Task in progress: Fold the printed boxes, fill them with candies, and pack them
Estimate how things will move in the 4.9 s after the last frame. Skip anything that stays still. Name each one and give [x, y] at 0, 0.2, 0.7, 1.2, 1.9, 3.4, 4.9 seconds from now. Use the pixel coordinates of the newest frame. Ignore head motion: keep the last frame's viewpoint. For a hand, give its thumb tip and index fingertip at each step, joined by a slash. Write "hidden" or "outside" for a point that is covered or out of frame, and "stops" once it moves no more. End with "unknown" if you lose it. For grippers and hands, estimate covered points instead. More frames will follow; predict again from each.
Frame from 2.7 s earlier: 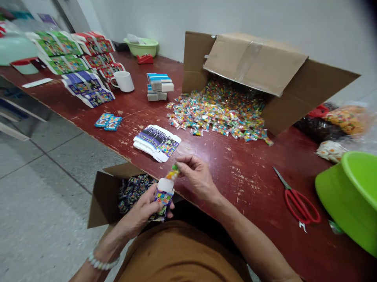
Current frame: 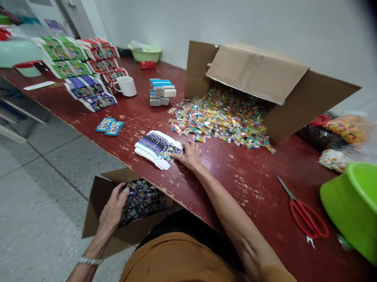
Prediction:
purple printed candy box: [170, 153] [171, 156] [177, 198] [176, 186] [180, 202] [179, 209] [177, 208]
right hand: [173, 152]/[180, 145] [180, 147]/[184, 148] [184, 170]/[183, 170] [181, 178]/[183, 181] [182, 180]/[185, 181] [187, 158]/[185, 159] [181, 184]/[179, 179]

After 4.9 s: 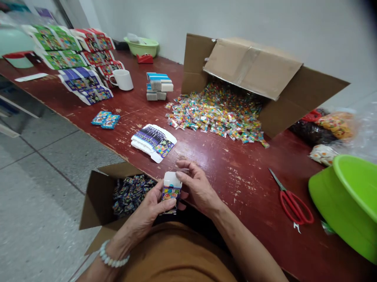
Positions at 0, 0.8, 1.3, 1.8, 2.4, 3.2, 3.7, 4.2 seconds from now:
purple printed candy box: [171, 196] [168, 199] [167, 197] [144, 190] hidden hidden hidden hidden
purple printed candy box: [164, 147] [164, 147] [164, 147] [164, 147] [169, 146] [165, 179] [170, 177] [170, 189]
left hand: [179, 199]/[180, 181] [170, 177]/[177, 181] [162, 170]/[180, 173] [144, 175]/[145, 169] [149, 165]/[145, 154] [180, 182]/[175, 184] [173, 178]/[160, 161] [172, 173]/[164, 165]
right hand: [176, 174]/[174, 170] [172, 182]/[173, 182] [169, 181]/[170, 186] [170, 153]/[173, 145] [178, 139]/[181, 141] [172, 168]/[170, 164] [173, 167]/[176, 160] [172, 171]/[175, 169]

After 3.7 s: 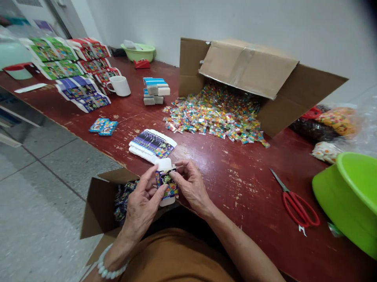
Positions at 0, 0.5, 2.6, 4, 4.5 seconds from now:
purple printed candy box: [167, 184] [167, 198] [153, 214] [176, 204] [176, 199]
left hand: [170, 185]/[158, 167] [169, 180]/[161, 171] [154, 214]/[160, 202] [181, 203]/[183, 183] [180, 203]/[183, 187]
right hand: [170, 173]/[173, 166] [169, 178]/[173, 175] [210, 140]/[206, 137] [190, 183]/[188, 180] [182, 186]/[182, 188]

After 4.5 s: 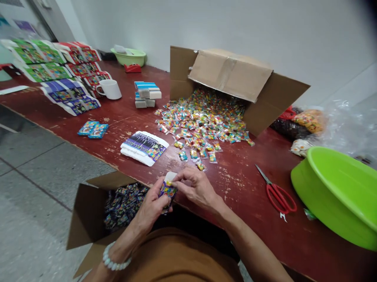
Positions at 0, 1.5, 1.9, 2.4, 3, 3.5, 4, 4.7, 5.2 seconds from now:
purple printed candy box: [167, 193] [163, 200] [161, 202] [156, 200] hidden hidden hidden hidden hidden
purple printed candy box: [156, 150] [156, 150] [156, 150] [156, 150] [156, 150] [162, 185] [164, 191] [169, 196] [165, 199]
left hand: [172, 199]/[175, 184] [161, 175]/[176, 176] [165, 179]/[173, 173] [159, 178]/[167, 173] [113, 181]/[113, 177] [152, 180]/[163, 179] [179, 190]/[174, 193] [170, 184]/[165, 179] [167, 179]/[172, 183]
right hand: [173, 182]/[173, 185] [165, 185]/[164, 186] [164, 192]/[163, 191] [156, 192]/[157, 189] [154, 153]/[165, 146] [170, 160]/[172, 161] [173, 179]/[173, 166] [173, 175]/[173, 179] [168, 180]/[168, 180]

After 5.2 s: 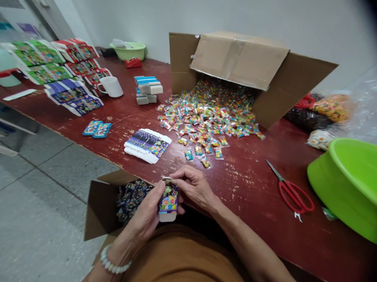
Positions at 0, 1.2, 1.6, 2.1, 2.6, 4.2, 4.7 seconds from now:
purple printed candy box: [169, 200] [172, 208] [168, 215] [139, 252] [156, 220] [150, 215] [145, 209]
blue wrapped candy: [189, 155] [189, 155] [192, 168] [195, 184] [160, 197] hidden hidden
left hand: [169, 180]/[175, 182] [176, 191]/[173, 183] [174, 206]/[170, 198] [141, 259]/[145, 246] [162, 220]/[164, 206] [151, 185]/[160, 189] [144, 183]/[154, 183]
right hand: [171, 181]/[171, 180] [175, 172]/[171, 172] [181, 169]/[178, 160] [192, 179]/[194, 178] [157, 187]/[162, 187] [154, 200]/[151, 203] [151, 199]/[153, 190]

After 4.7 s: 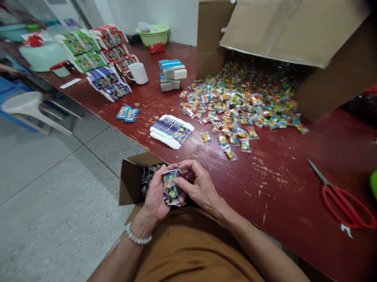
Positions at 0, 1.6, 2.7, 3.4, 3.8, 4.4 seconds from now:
purple printed candy box: [171, 188] [166, 203] hidden hidden hidden hidden
purple printed candy box: [182, 134] [182, 134] [183, 134] [183, 174] [190, 169] [187, 187]
left hand: [171, 165]/[180, 166] [157, 176]/[170, 177] [156, 158]/[150, 149] [201, 175]/[197, 176] [194, 171]/[178, 153] [190, 170]/[182, 166]

